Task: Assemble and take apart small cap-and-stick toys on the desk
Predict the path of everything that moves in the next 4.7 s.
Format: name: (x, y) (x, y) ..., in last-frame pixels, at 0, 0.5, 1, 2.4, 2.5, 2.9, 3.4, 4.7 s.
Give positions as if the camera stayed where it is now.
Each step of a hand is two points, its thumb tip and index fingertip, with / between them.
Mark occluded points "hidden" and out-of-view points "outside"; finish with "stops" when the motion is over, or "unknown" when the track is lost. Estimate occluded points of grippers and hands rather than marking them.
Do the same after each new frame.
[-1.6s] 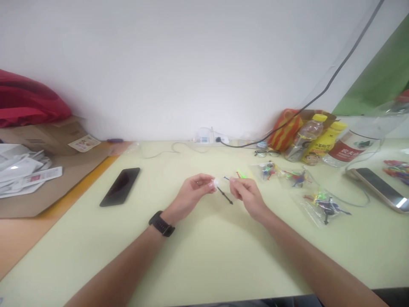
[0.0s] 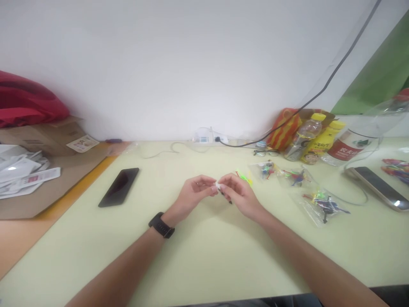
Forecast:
white toy cap: (217, 184) (225, 180) hidden (230, 193) stops
white toy stick: (219, 187) (224, 178) hidden (229, 197) stops
black toy cap: hidden hidden (205, 184) (214, 186) (215, 186) (215, 186) (214, 187) (212, 184)
black toy stick: (225, 196) (225, 196) (222, 192) (219, 181) (219, 181) (216, 185) (219, 186) (215, 187)
left hand: (218, 189)/(218, 185) (213, 186)/(212, 181) (208, 187)/(209, 180) (219, 194)/(217, 185) (219, 194)/(217, 186) (217, 188)/(219, 183) (215, 187)/(218, 184) (217, 191)/(214, 184)
right hand: (220, 186)/(219, 187) (227, 182)/(226, 183) (228, 187)/(226, 190) (226, 177)/(226, 181) (226, 177)/(226, 179) (225, 188)/(217, 185) (223, 189)/(215, 189) (222, 187)/(220, 189)

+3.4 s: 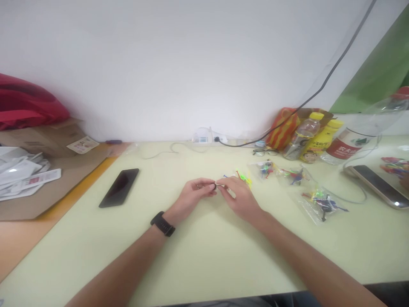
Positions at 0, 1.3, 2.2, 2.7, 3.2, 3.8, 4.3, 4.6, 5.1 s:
right hand: (222, 188)/(214, 188) (221, 186)/(219, 189) (220, 188)/(220, 190) (221, 184)/(223, 183) (221, 182)/(224, 182) (229, 177)/(224, 169) (231, 175)/(229, 194) (233, 171)/(231, 193) (221, 181)/(224, 182)

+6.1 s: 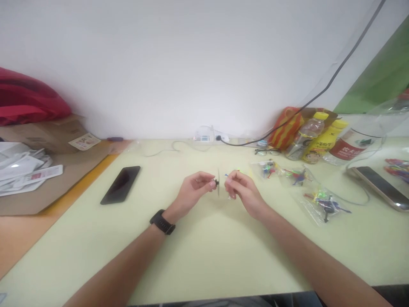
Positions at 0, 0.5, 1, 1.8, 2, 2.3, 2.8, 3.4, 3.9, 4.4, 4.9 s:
white toy cap: (231, 185) (231, 185) (231, 185) (231, 185) (230, 187) (225, 190) hidden hidden hidden hidden (214, 202)
white toy stick: (230, 194) (230, 194) (230, 194) (230, 194) (232, 191) (221, 192) hidden hidden hidden hidden (217, 202)
black toy cap: (216, 182) (217, 182) (215, 182) (211, 190) (209, 186) (208, 183) (211, 187) (216, 193) (213, 192) (210, 191) (208, 190)
black toy stick: (219, 182) (219, 183) (218, 183) (214, 194) (209, 188) (209, 180) (212, 185) (217, 192) (201, 187) (204, 188) (208, 189)
green cap-and-stick toy: (244, 175) (244, 175) (244, 175) (241, 178) (240, 178) (233, 178) (220, 177) hidden hidden hidden (216, 191)
red cap-and-stick toy: hidden hidden hidden hidden (236, 177) (221, 182) (215, 189) hidden hidden hidden (202, 192)
blue cap-and-stick toy: (228, 176) (228, 176) (228, 176) (228, 176) (227, 182) (213, 182) (216, 174) (225, 193) (231, 209) (227, 204) (223, 198)
yellow cap-and-stick toy: (251, 180) (251, 180) (251, 180) (235, 182) (232, 182) (227, 182) (219, 191) (209, 197) stops
clear plastic bag: hidden hidden hidden hidden hidden hidden hidden hidden (252, 141) (245, 145) (231, 154)
left hand: (216, 185)/(215, 180) (215, 185)/(216, 181) (215, 184)/(215, 180) (215, 191)/(217, 187) (210, 185)/(213, 180) (208, 180)/(213, 180) (225, 206)/(222, 176) (223, 201)/(226, 190) (232, 211)/(233, 205) (245, 198)/(247, 183) (224, 147)/(223, 140)
right hand: (226, 179)/(231, 187) (226, 178)/(231, 163) (226, 179)/(235, 195) (242, 171)/(246, 168) (231, 179)/(231, 177) (229, 178)/(224, 176) (222, 185)/(217, 189) (222, 185)/(215, 181) (246, 143)/(245, 140) unknown

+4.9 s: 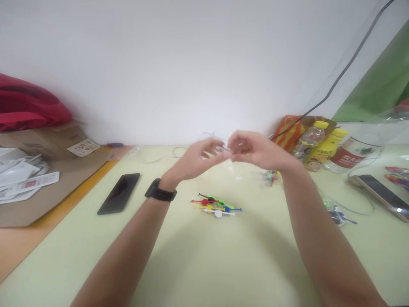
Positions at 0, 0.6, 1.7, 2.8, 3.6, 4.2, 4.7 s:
clear plastic bag: (235, 164) (226, 166) (219, 168) (203, 145) (196, 150) (206, 180) (197, 168)
left hand: (229, 156)/(227, 148) (212, 164)/(211, 160) (208, 141)/(207, 146) (189, 136)/(185, 134) (187, 130)/(196, 131) (216, 199)/(226, 182) (200, 176)/(203, 162)
right hand: (231, 158)/(231, 150) (241, 156)/(243, 160) (237, 142)/(238, 144) (230, 140)/(224, 144) (216, 188)/(203, 159) (225, 208)/(208, 191) (218, 199)/(211, 197)

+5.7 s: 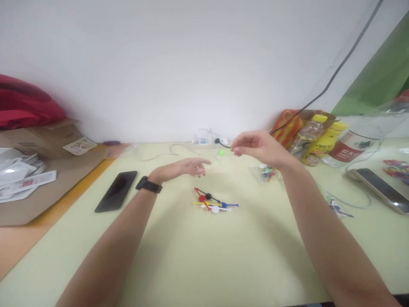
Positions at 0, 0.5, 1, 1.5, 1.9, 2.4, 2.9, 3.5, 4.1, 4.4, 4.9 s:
black toy cap: (208, 196) (208, 196) (208, 196) (208, 196) (208, 196) (208, 196) (209, 199) (224, 161) (221, 146) (226, 143) (218, 165)
black toy stick: (208, 196) (208, 196) (208, 196) (208, 196) (208, 196) (208, 196) (210, 199) (224, 163) (221, 147) (226, 144) (218, 165)
green cap-and-stick toy: (222, 153) (201, 167) (187, 177) (183, 178) (184, 179) (185, 180) (175, 174) (181, 179) (189, 178) (190, 177) (196, 178)
clear plastic bag: (208, 167) (207, 168) (197, 171) (196, 175) (195, 178) (192, 180) (182, 164) (191, 164) (201, 164) (202, 164) (208, 168)
left hand: (205, 171)/(212, 165) (206, 172)/(213, 165) (202, 170)/(209, 166) (200, 173)/(203, 165) (195, 179)/(200, 163) (189, 194)/(199, 163) (177, 161)/(185, 156) (175, 158)/(193, 159) (191, 173)/(206, 162) (190, 176)/(207, 160) (197, 178)/(213, 161)
right hand: (234, 151)/(234, 150) (230, 157)/(231, 159) (211, 192)/(211, 194) (210, 173)/(212, 179) (211, 172)/(213, 177) (211, 177)/(213, 184) (203, 197)/(199, 196) (225, 152)/(227, 152) (238, 147)/(237, 145) (242, 145)/(241, 142) (230, 157)/(226, 155)

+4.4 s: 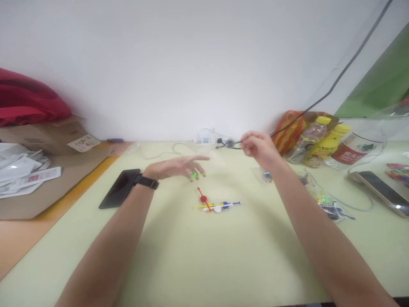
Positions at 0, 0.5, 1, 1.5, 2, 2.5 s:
black toy cap: (229, 143) (221, 165) (218, 167) (211, 174) (189, 166) (191, 166)
black toy stick: (229, 144) (221, 165) (218, 167) (214, 172) (191, 164) (194, 164)
green cap-and-stick toy: (194, 176) (200, 176) (209, 177) (208, 178) (185, 171) (187, 172)
red cap-and-stick toy: (203, 199) (203, 199) (203, 199) (203, 199) (203, 199) (207, 181)
clear plastic bag: (205, 163) (210, 167) (214, 169) (213, 169) (191, 163) (193, 164)
left hand: (193, 174)/(209, 160) (200, 177)/(215, 161) (207, 178)/(223, 161) (207, 177)/(222, 161) (188, 164)/(195, 157) (191, 163)/(200, 158)
right hand: (244, 145)/(244, 142) (232, 157)/(229, 155) (226, 159)/(230, 160) (228, 156)/(226, 165) (215, 187)/(220, 190) (214, 185)/(213, 187)

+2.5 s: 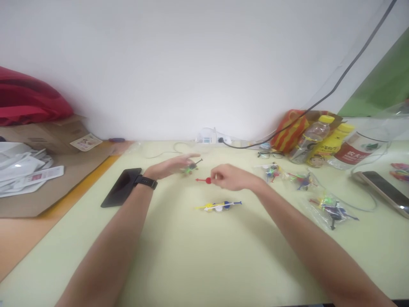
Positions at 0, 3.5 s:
black toy cap: (192, 165) (209, 170)
black toy stick: (195, 164) (213, 168)
green cap-and-stick toy: (188, 171) (205, 176)
red cap-and-stick toy: (208, 181) (206, 171)
clear plastic bag: (194, 163) (209, 167)
left hand: (193, 163)/(201, 157) (205, 159)/(218, 162)

